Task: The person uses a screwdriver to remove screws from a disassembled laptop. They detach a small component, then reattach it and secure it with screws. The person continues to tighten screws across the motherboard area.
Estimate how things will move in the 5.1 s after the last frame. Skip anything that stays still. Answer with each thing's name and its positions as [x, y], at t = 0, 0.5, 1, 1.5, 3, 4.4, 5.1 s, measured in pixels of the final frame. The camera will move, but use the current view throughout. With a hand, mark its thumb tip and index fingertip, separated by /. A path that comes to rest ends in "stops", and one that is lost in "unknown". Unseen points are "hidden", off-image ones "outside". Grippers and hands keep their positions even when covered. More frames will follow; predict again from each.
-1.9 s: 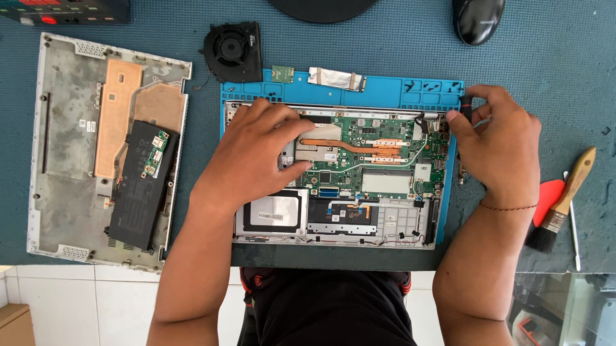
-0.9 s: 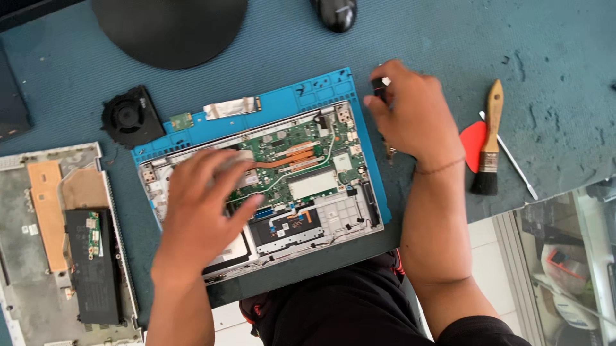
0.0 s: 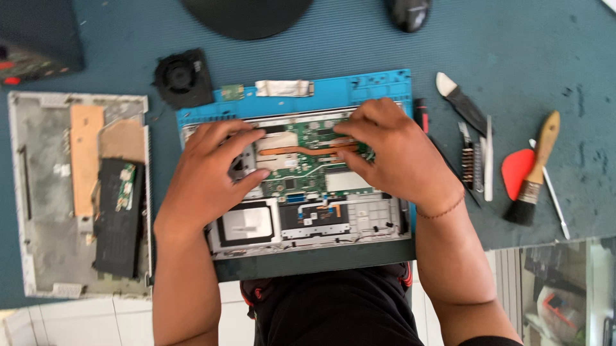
copper heat pipe heatsink: [310, 151] [313, 151] [312, 152] [311, 151] [300, 135] [304, 135] [312, 135]
left hand: [266, 173]/[265, 133] [268, 174]/[265, 134] [269, 172]/[267, 132] [267, 172]/[265, 135] [240, 146]/[254, 133] stops
right hand: [337, 151]/[335, 129] [342, 160]/[335, 142] [345, 155]/[336, 147] [343, 158]/[333, 143] [349, 139]/[337, 132] [352, 135]/[344, 127] [368, 131]/[364, 125]

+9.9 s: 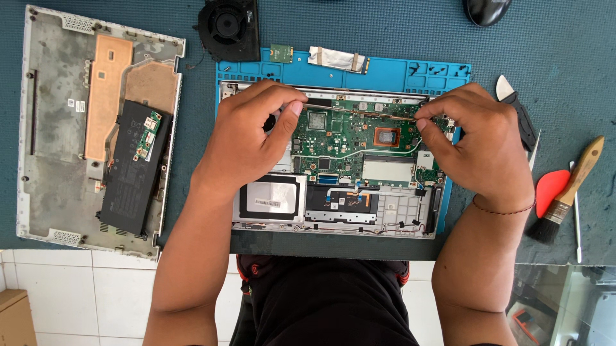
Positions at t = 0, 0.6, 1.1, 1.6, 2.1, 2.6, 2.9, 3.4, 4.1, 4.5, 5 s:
copper heat pipe heatsink: [360, 112] [358, 113] [358, 120] [358, 125] [352, 131] [352, 133] [351, 132] [352, 133] [352, 133] [351, 133] [313, 129]
left hand: [297, 106]/[304, 103] [295, 100]/[302, 107] [303, 123]/[306, 115] [302, 140]/[308, 123] [299, 147]/[305, 128] [299, 146]/[304, 127] [299, 147]/[302, 126] [299, 146]/[303, 126] [299, 146]/[303, 124] [299, 147]/[306, 123] [314, 161]/[317, 136]
right hand: [422, 119]/[420, 118] [421, 116]/[419, 117] [420, 128]/[417, 123] [417, 135]/[418, 127] [408, 142]/[401, 128] [408, 147]/[402, 133] [408, 145]/[401, 129] [407, 147]/[401, 133] [407, 151]/[404, 132] [434, 111]/[436, 112] [474, 129]/[480, 122]

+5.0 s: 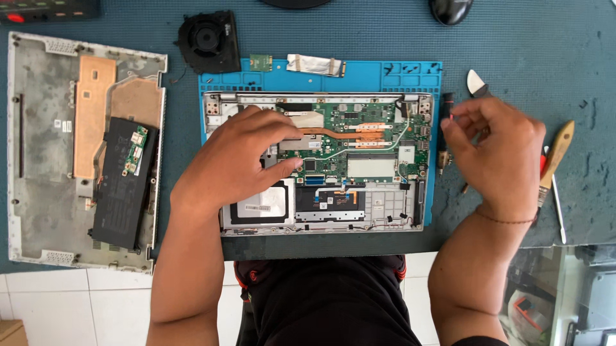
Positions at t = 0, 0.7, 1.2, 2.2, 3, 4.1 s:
black and red screwdriver: [445, 133] [451, 120] [347, 127] [313, 149] [286, 159] hidden
silver screwdriver bit: [441, 171] [372, 170] [308, 169] [286, 164] hidden hidden
left hand: [299, 163]/[300, 139] [308, 164]/[311, 157] [304, 167]/[318, 139] [274, 146]/[272, 132] [268, 154]/[271, 129] [280, 157]/[275, 120]
right hand: [449, 121]/[454, 115] [452, 147]/[448, 139] [330, 152]/[329, 138] [296, 165]/[296, 150] [279, 168]/[277, 140] [270, 175]/[290, 173]

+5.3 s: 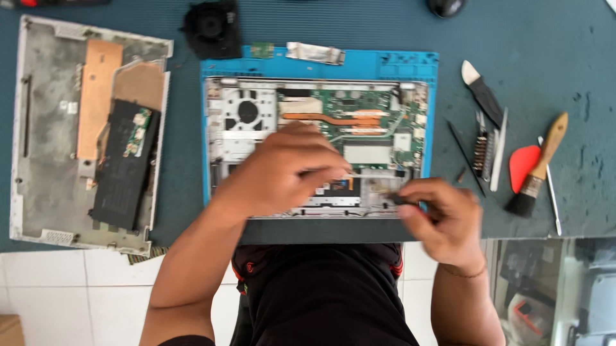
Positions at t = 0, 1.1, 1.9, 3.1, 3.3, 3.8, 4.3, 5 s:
black and red screwdriver: [399, 199] [473, 184] [477, 211] [385, 224] [373, 228] [360, 215] [331, 147] [298, 139]
brownish screwdriver bit: [461, 174] hidden [456, 189] [339, 217] [324, 223] [302, 212] hidden hidden
left hand: [344, 174]/[349, 172] [446, 167]/[438, 171] [462, 180]/[460, 171] [335, 222]/[333, 215] [317, 229]/[315, 221] [292, 217]/[293, 209] [281, 158]/[291, 143] [269, 147]/[284, 139]
right hand: [400, 206]/[402, 194] [460, 175]/[474, 176] [477, 207]/[455, 197] [369, 223]/[362, 219] [354, 231]/[349, 221] [357, 223]/[357, 204] [319, 147]/[328, 139] [287, 140]/[295, 134]

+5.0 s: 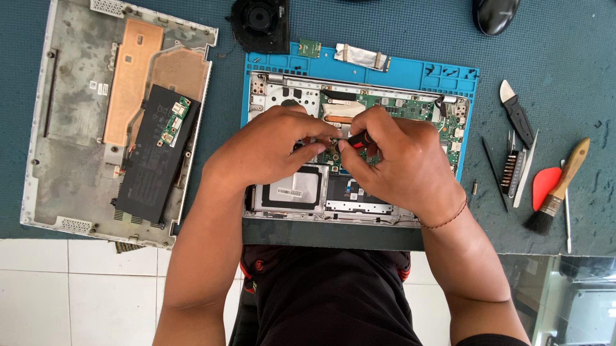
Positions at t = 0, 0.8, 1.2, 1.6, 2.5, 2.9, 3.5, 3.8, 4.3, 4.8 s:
black and red screwdriver: [357, 142] [342, 152] [343, 148] [335, 160] [331, 152] [333, 150] [331, 153] [329, 146] [330, 146] [325, 148]
left hand: [320, 147]/[335, 140] [313, 150]/[334, 146] [315, 137]/[331, 125] [312, 136]/[325, 120] [316, 131]/[319, 109] [302, 109]/[316, 100] [309, 122]/[315, 94] [308, 122]/[315, 94] [308, 129]/[313, 94] [318, 157]/[319, 151]
right hand: [344, 142]/[357, 138] [330, 144]/[358, 153] [329, 151]/[355, 148] [338, 150]/[348, 159] [332, 152]/[334, 147] [333, 150]/[339, 147] [336, 149]/[328, 148] [327, 146]/[341, 143] [329, 143]/[341, 142] [330, 144]/[345, 147]

